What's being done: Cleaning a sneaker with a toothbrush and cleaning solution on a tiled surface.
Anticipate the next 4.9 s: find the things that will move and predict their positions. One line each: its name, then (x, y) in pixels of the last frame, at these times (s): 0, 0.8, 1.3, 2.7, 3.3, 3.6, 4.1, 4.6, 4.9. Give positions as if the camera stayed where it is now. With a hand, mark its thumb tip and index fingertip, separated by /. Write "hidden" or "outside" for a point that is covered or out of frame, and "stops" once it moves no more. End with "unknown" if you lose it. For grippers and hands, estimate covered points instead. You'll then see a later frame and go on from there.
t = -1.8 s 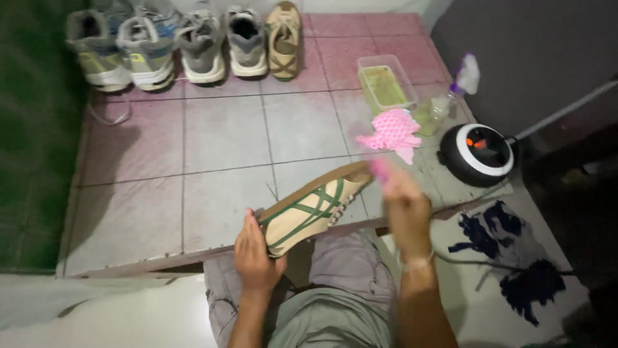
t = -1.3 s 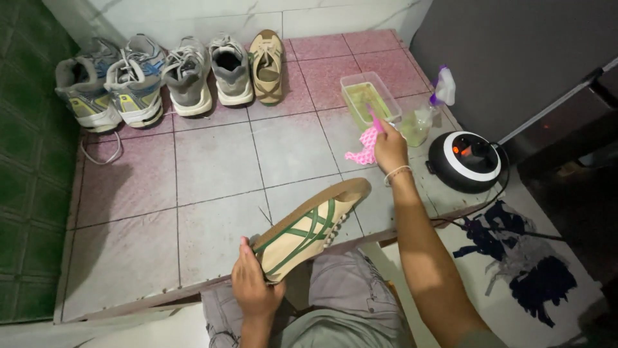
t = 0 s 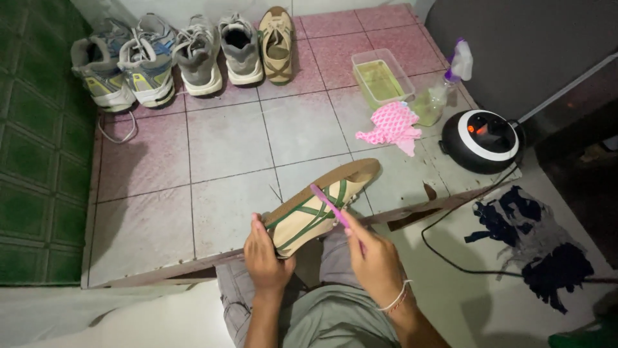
beige sneaker with green stripes: (319, 207) (315, 205) (315, 206) (315, 206) (321, 203) (321, 205) (300, 210) (270, 185) (280, 205)
pink toothbrush: (337, 213) (319, 229) (349, 204) (347, 208) (328, 219) (344, 209) (411, 123) (402, 100) (362, 168)
left hand: (286, 244)/(258, 224) (283, 245)/(257, 225) (284, 243)/(256, 224) (285, 245)/(260, 225) (288, 242)/(261, 222) (286, 242)/(262, 222) (248, 239)/(235, 199) (223, 160)/(203, 149) (268, 151)/(270, 141)
right hand: (347, 237)/(339, 210) (342, 247)/(329, 224) (360, 228)/(354, 205) (357, 234)/(350, 208) (337, 242)/(328, 219) (358, 233)/(350, 208) (419, 142)/(414, 123) (403, 117)/(405, 99) (373, 173)/(366, 164)

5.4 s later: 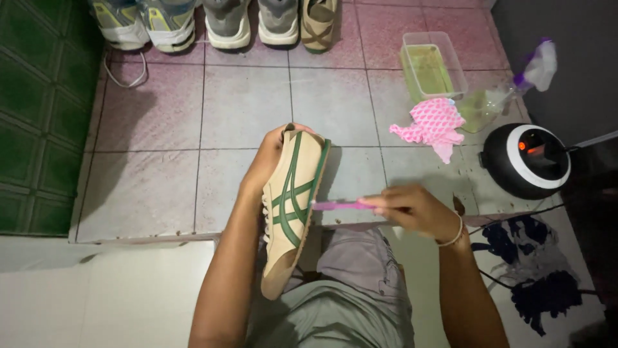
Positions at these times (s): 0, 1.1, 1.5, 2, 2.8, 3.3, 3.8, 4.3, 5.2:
pink toothbrush: (354, 205) (354, 180) (356, 184) (343, 218) (340, 218) (340, 194) (336, 225) (338, 227) (445, 91)
right hand: (378, 203)/(359, 196) (372, 197)/(361, 182) (373, 201)/(361, 188) (359, 230)/(345, 215) (357, 235)/(344, 223) (354, 213)/(342, 200) (362, 232)/(341, 221) (360, 232)/(338, 219) (452, 108)/(451, 85)

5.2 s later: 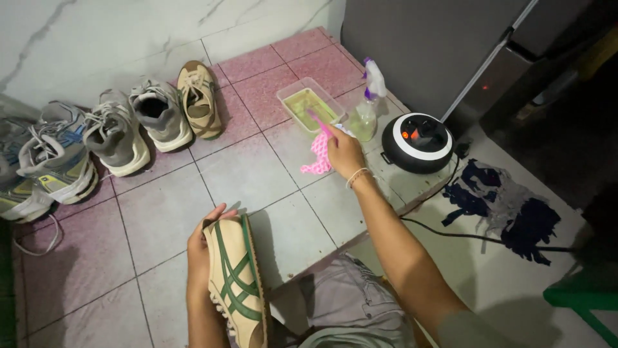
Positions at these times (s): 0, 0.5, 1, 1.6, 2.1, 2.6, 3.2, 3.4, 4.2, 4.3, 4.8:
beige sneaker with green stripes: (238, 285) (240, 286) (245, 288) (253, 290) (272, 282) (273, 283) (272, 284) (274, 285) (262, 288) (262, 289) (253, 282)
pink toothbrush: (323, 127) (301, 192) (278, 256) (291, 221) (331, 131) (307, 215) (291, 242) (289, 229) (281, 229) (284, 233) (324, 143)
left hand: (225, 226)/(223, 206) (228, 229)/(203, 219) (222, 228)/(218, 218) (221, 228)/(220, 211) (224, 225)/(220, 218) (226, 227)/(224, 216) stops
right hand: (335, 137)/(326, 120) (318, 205)/(308, 192) (294, 256)/(277, 250) (307, 226)/(293, 214) (334, 148)/(326, 130) (320, 221)/(311, 211) (304, 243)/(294, 236) (303, 240)/(294, 233) (293, 231)/(284, 224) (295, 233)/(286, 226) (335, 159)/(328, 147)

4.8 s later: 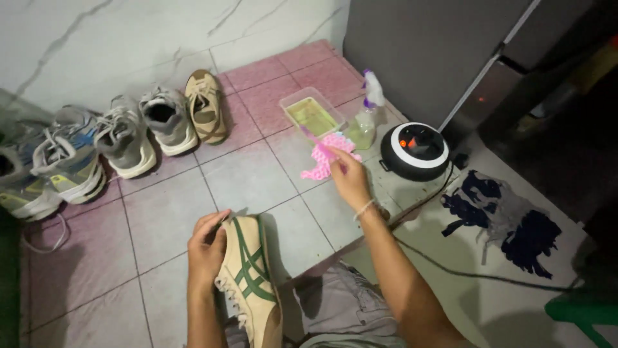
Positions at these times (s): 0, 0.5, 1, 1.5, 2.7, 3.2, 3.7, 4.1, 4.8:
beige sneaker with green stripes: (250, 280) (251, 279) (255, 288) stops
pink toothbrush: (322, 147) (322, 143) (280, 252) (280, 239) (276, 245) (283, 215) (284, 214) (337, 135) (267, 233)
right hand: (332, 162)/(325, 152) (332, 161)/(330, 159) (291, 250)/(283, 247) (294, 241)/(282, 232) (291, 243)/(278, 241) (297, 219)/(288, 212) (297, 216)/(288, 207) (344, 151)/(340, 134) (285, 230)/(274, 223)

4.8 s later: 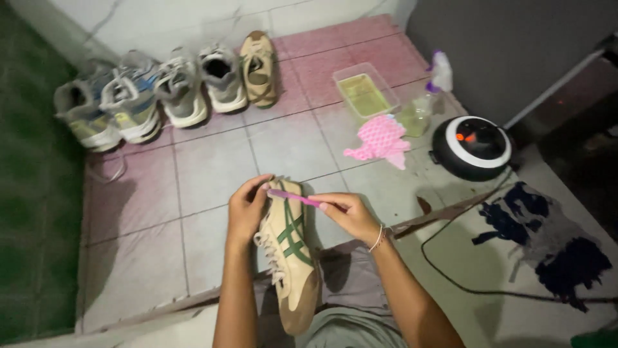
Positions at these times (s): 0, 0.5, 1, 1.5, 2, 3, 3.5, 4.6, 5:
pink toothbrush: (305, 200) (311, 212) (315, 224) (375, 117) (333, 174) (320, 218) (320, 215) (314, 190) (312, 203)
right hand: (323, 201)/(313, 192) (320, 213)/(314, 207) (323, 222)/(319, 217) (384, 139)/(381, 125) (350, 184)/(343, 175) (330, 219)/(324, 214) (328, 218)/(323, 212) (323, 195)/(318, 189) (323, 202)/(319, 196)

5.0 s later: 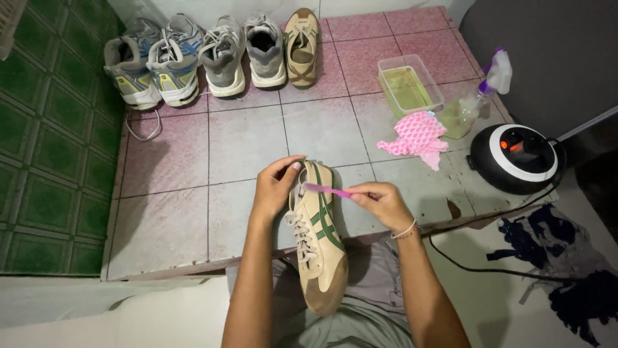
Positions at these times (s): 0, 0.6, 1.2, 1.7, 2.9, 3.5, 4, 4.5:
beige sneaker with green stripes: (318, 236) (318, 235) (316, 234) (322, 226) (309, 188) (309, 188) (309, 188) (318, 191)
pink toothbrush: (339, 192) (342, 183) (340, 196) (363, 162) (405, 152) (405, 146) (428, 110) (402, 172)
left hand: (299, 164)/(303, 155) (298, 164)/(303, 155) (295, 163)/(301, 155) (281, 163)/(284, 160) outside unknown
right hand: (351, 193)/(347, 186) (351, 189)/(346, 183) (350, 198)/(345, 191) (375, 172)/(372, 163) (410, 178)/(411, 159) (410, 172)/(413, 153) (429, 132)/(428, 114) (405, 191)/(406, 173)

